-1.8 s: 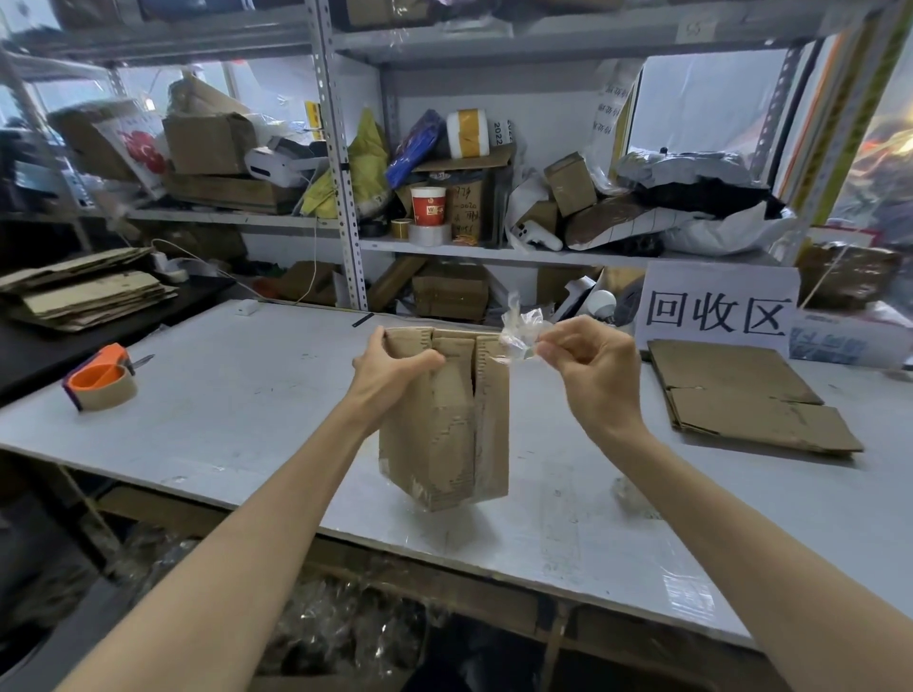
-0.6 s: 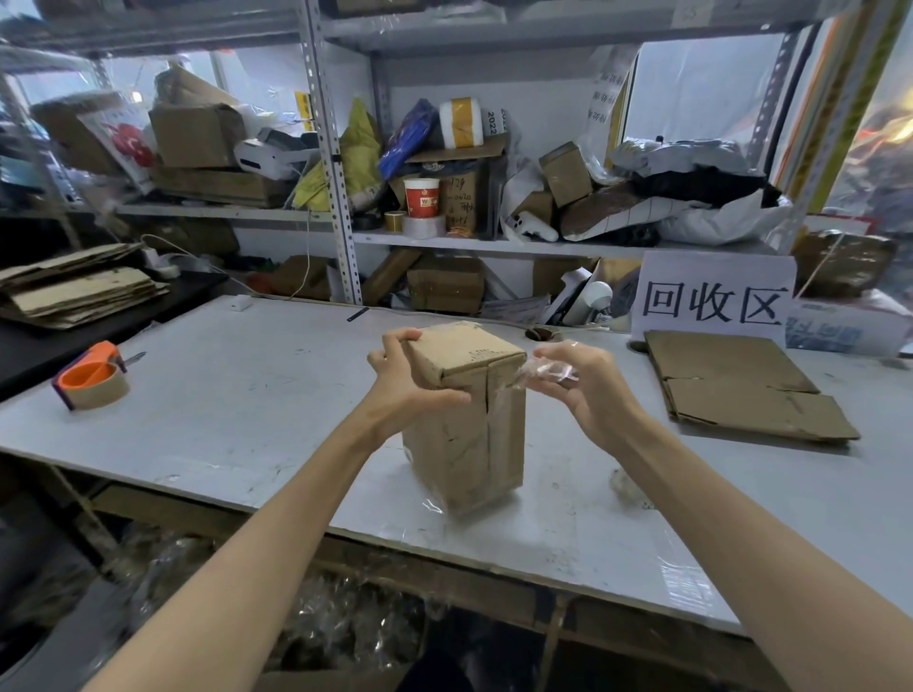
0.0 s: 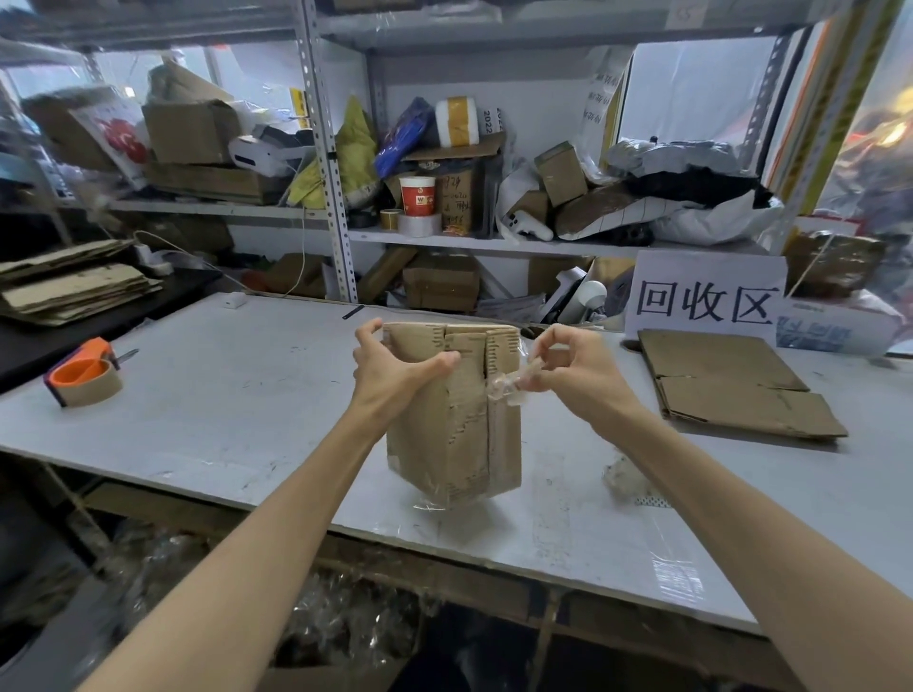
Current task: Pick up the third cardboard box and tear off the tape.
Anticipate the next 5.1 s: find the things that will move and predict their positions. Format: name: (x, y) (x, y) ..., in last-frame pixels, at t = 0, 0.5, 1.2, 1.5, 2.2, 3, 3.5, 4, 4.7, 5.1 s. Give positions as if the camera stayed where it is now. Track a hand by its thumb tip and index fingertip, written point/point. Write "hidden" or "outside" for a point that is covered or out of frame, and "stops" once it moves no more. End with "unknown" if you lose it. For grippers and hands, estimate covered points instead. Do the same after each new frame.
small brown cardboard box: (454, 411) (465, 413) (464, 421) (453, 411) (459, 407) (457, 401) (459, 401) (466, 401) (459, 396) (468, 397)
crumpled strip of clear tape: (509, 384) (510, 368) (521, 366) (510, 372) (493, 383) (496, 394) (493, 387) (496, 428) (493, 421) (505, 422)
left hand: (458, 350)/(389, 319) (448, 353)/(402, 334) (441, 345)/(407, 337) (423, 338)/(382, 348) (457, 372)/(406, 335) (451, 363)/(406, 340) (466, 382)/(410, 339) (474, 382)/(423, 342) (463, 384)/(408, 356) (479, 391)/(425, 350)
right hand: (518, 386)/(532, 364) (520, 349)/(519, 342) (544, 343)/(550, 336) (542, 345)/(540, 334) (496, 372)/(492, 354) (500, 388)/(502, 374) (492, 396)/(497, 378) (492, 413)/(509, 381) (498, 414)/(489, 418) (505, 405)/(509, 399)

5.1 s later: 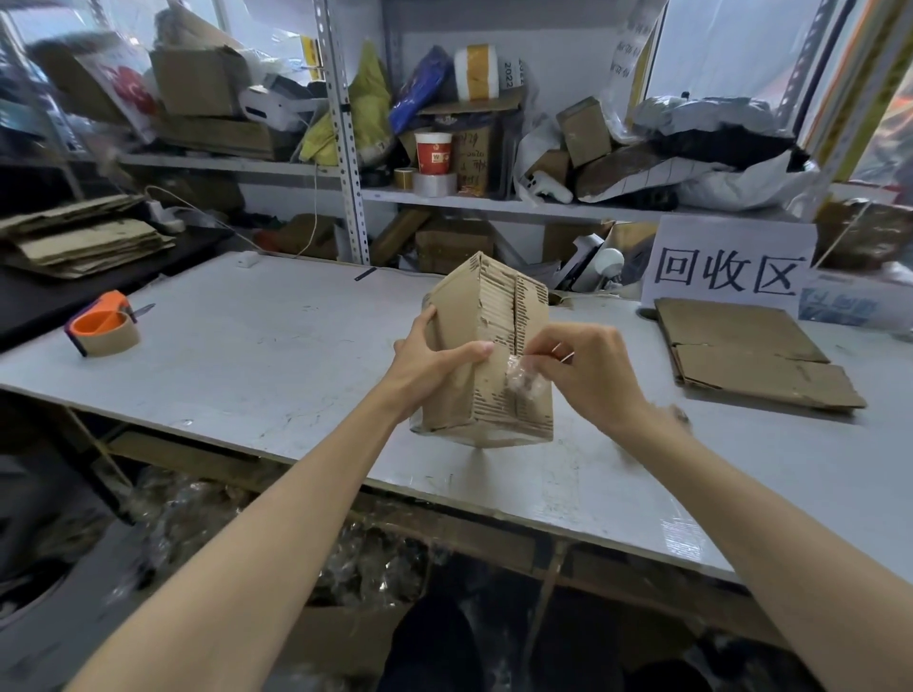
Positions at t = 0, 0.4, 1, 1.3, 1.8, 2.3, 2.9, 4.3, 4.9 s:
small brown cardboard box: (484, 352) (471, 351) (458, 344) (440, 352) (468, 356) (492, 364) stops
crumpled strip of clear tape: (521, 377) (514, 382) (522, 389) (523, 401) (522, 375) (505, 373) (552, 391) (568, 374) (587, 384)
left hand: (496, 344)/(440, 306) (484, 336)/(419, 313) (490, 332)/(402, 313) (459, 324)/(380, 320) (465, 342)/(427, 343) (499, 349)/(445, 329) (504, 365)/(458, 319) (496, 363)/(452, 317) (492, 363)/(448, 317)
right hand: (521, 360)/(525, 354) (521, 388)/(521, 381) (490, 399)/(499, 390) (503, 418)/(509, 412) (530, 384)/(533, 357) (507, 355)/(551, 368) (567, 388)/(559, 379) (590, 392)/(574, 366) (606, 380)/(588, 370)

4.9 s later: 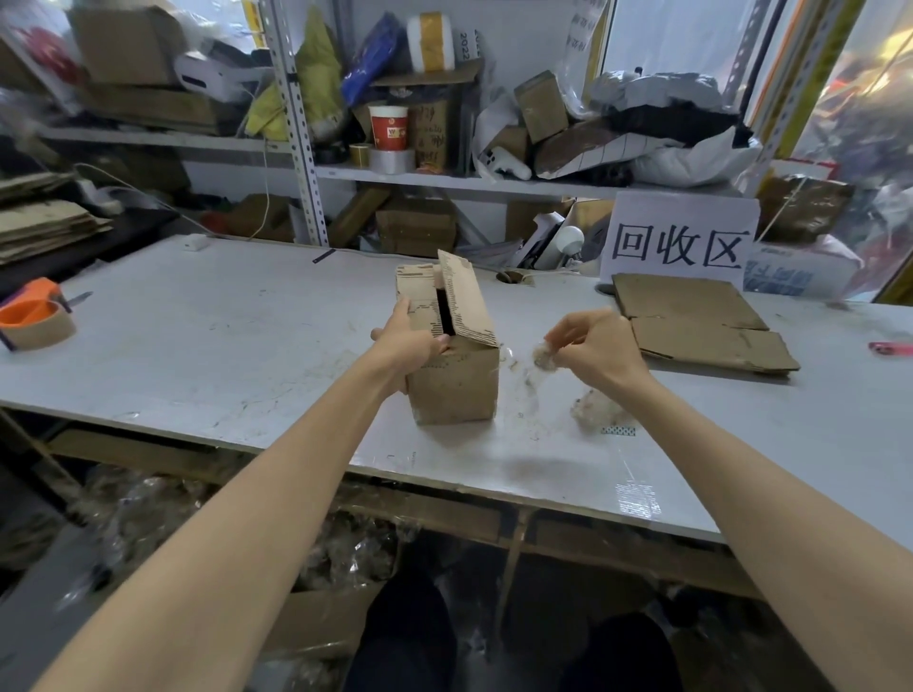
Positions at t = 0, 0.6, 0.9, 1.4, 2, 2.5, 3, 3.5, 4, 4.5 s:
small brown cardboard box: (449, 342) (446, 343) (426, 338) (425, 304) (462, 323) (462, 346) (471, 312) (453, 331) stops
crumpled strip of clear tape: (544, 357) (503, 355) (456, 340) (480, 341) (585, 380) hidden hidden hidden hidden hidden
crumpled strip of clear tape: hidden hidden hidden hidden (516, 353) (516, 349) (496, 358) (496, 335) (495, 334) (488, 343)
left hand: (451, 340)/(405, 295) (463, 332)/(403, 297) (415, 310)/(386, 310) (405, 289)/(365, 300) (424, 307)/(412, 334) (416, 314)/(390, 318) (463, 284)/(407, 223) (463, 280)/(437, 244) (456, 287)/(432, 249) (455, 296)/(427, 251)
right hand: (561, 352)/(544, 343) (504, 335)/(499, 328) (448, 333)/(447, 334) (493, 350)/(498, 338) (604, 371)/(604, 384) (504, 364)/(506, 329) (519, 292)/(515, 292) (535, 320)/(533, 335) (518, 319)/(526, 313) (532, 321)/(534, 308)

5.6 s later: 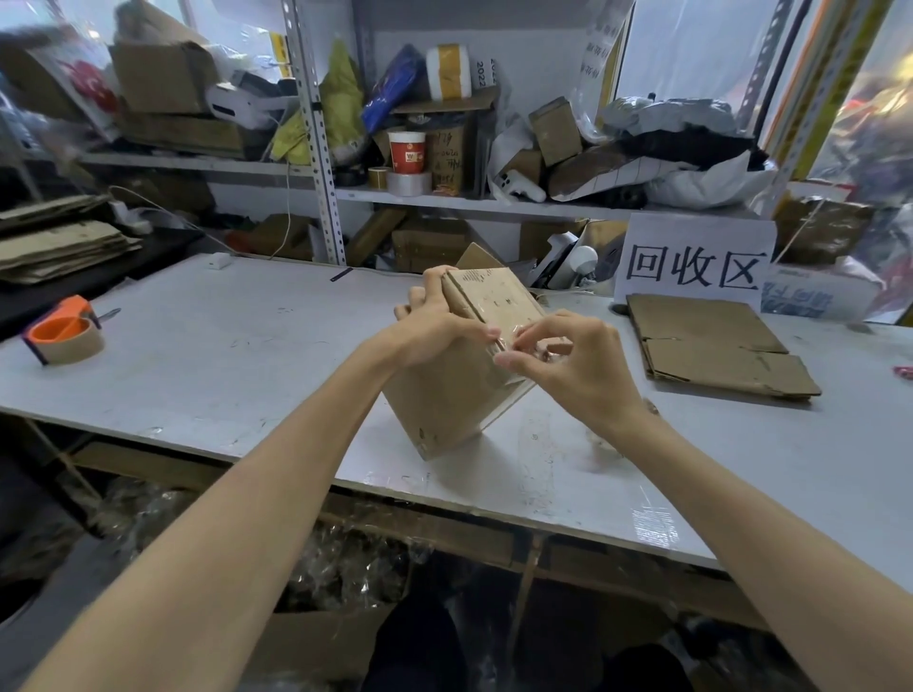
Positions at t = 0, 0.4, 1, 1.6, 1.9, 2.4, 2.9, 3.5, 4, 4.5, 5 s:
small brown cardboard box: (464, 358) (471, 357) (473, 356) (494, 357) (492, 361) (494, 363) (494, 362) (464, 333) (446, 342) (447, 346) (438, 353)
crumpled strip of clear tape: (511, 352) (527, 345) (534, 361) (562, 351) (570, 382) (577, 375) (572, 373) (545, 353) (522, 378) (508, 341) (485, 331)
left hand: (498, 327)/(455, 271) (513, 322)/(464, 271) (511, 305)/(478, 264) (505, 300)/(476, 267) (530, 315)/(500, 272) (541, 315)/(513, 270) (520, 314)/(492, 273) (486, 312)/(433, 268) (467, 333)/(421, 288) (426, 301)/(382, 289) (445, 301)/(390, 281)
right hand: (498, 352)/(512, 347) (524, 335)/(535, 352) (527, 355)/(534, 351) (612, 271)/(618, 298) (552, 356)/(567, 361) (580, 348)/(580, 353) (578, 336)/(580, 356) (544, 357)/(560, 354) (531, 356)/(535, 361) (545, 332)/(553, 331) (453, 350)/(487, 325)

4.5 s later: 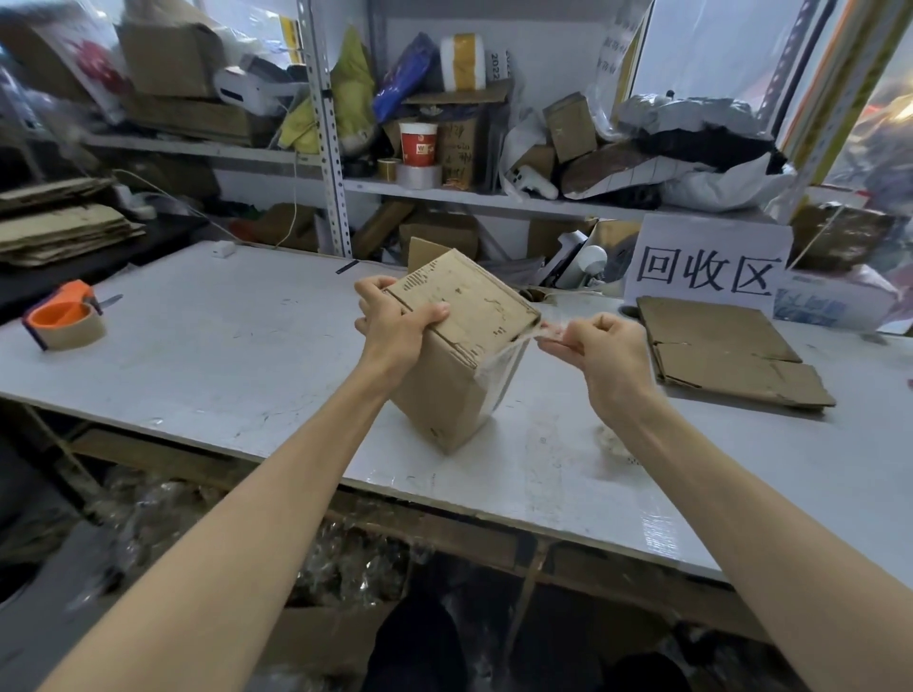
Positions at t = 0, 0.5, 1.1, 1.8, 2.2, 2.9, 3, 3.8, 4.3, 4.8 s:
small brown cardboard box: (458, 345) (449, 352) (464, 367) (492, 378) (480, 364) (477, 379) (474, 377) (477, 372) stops
crumpled strip of clear tape: (522, 342) (500, 332) (523, 333) (534, 363) (519, 348) (513, 338) (502, 370) (519, 389) (519, 367) (518, 395)
left hand: (438, 298)/(393, 284) (458, 299)/(402, 276) (503, 362)/(421, 284) (510, 331)/(438, 290) (490, 303)/(428, 295) (485, 327)/(438, 312) (475, 325)/(434, 314) (482, 344)/(443, 313) (498, 345)/(451, 311) (488, 336)/(446, 315)
right hand: (561, 335)/(570, 333) (467, 350)/(502, 326) (527, 341)/(539, 326) (542, 336)/(539, 339) (507, 365)/(503, 336) (518, 340)/(529, 357) (506, 361)/(523, 384) (522, 381)/(513, 391) (510, 372)/(524, 359) (524, 387)/(525, 370)

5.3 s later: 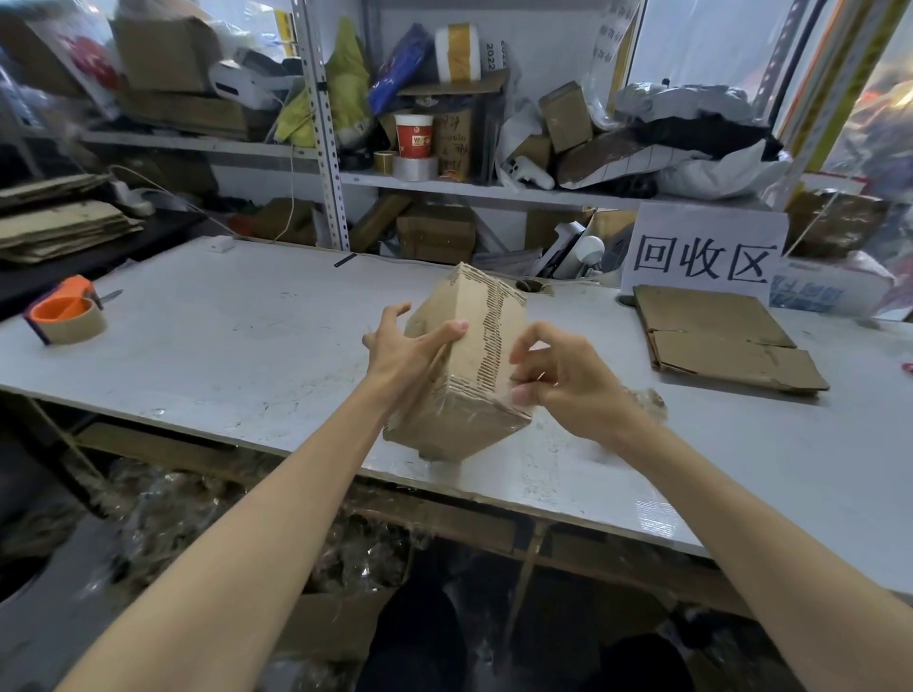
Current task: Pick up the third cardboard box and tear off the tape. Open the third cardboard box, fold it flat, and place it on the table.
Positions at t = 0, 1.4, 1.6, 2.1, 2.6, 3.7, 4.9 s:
small brown cardboard box: (459, 364) (452, 334) (463, 334) (459, 350) (467, 370) (475, 373) (514, 244)
crumpled strip of clear tape: (516, 395) (495, 367) (490, 391) (511, 368) (521, 366) (598, 407) hidden
left hand: (468, 320)/(417, 302) (491, 336)/(412, 296) (488, 334)/(409, 309) (460, 317)/(446, 332) (468, 352)/(455, 338) (504, 348)/(435, 305) (448, 229)/(447, 227)
right hand: (513, 395)/(514, 370) (481, 379)/(493, 363) (483, 393)/(493, 376) (498, 364)/(524, 372) (526, 371)/(521, 352) (636, 414)/(629, 411) (511, 301)/(600, 193)

